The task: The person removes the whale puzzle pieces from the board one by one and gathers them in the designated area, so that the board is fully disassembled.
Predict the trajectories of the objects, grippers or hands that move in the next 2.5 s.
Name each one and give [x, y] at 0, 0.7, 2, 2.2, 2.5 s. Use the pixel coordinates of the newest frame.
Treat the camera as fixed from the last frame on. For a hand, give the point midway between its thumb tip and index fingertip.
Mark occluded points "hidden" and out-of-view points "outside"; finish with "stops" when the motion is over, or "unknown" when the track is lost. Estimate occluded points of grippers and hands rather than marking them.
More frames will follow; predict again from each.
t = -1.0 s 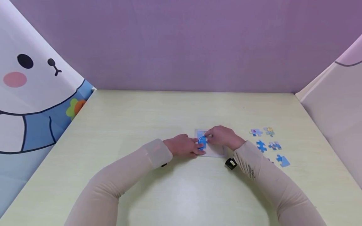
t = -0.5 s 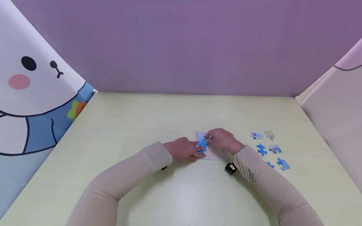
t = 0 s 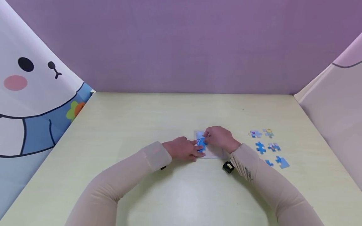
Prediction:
light blue corner puzzle piece: [200, 135] [199, 135] [216, 134] [219, 133] [225, 132]
right hand: [204, 140] [202, 138] [218, 131] [221, 131] [227, 130]

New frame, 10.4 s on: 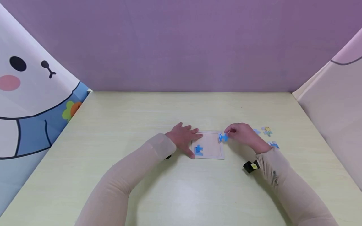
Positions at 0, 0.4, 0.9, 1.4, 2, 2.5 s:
blue and white edge puzzle piece: [223, 138] [229, 138] [233, 138] [238, 140] [239, 142] [239, 144]
right hand: [225, 134] [230, 134] [234, 134] [239, 136] [240, 139] [241, 140]

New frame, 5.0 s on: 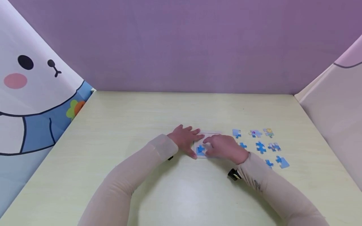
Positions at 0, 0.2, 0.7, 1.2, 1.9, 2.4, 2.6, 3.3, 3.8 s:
blue corner puzzle piece: [201, 151] [201, 151] [200, 151] [201, 150] [201, 150] [208, 150] [213, 151] [231, 152] [241, 158]
right hand: [204, 149] [203, 150] [201, 151] [201, 147] [201, 147] [206, 145] [210, 145] [229, 148] [239, 153]

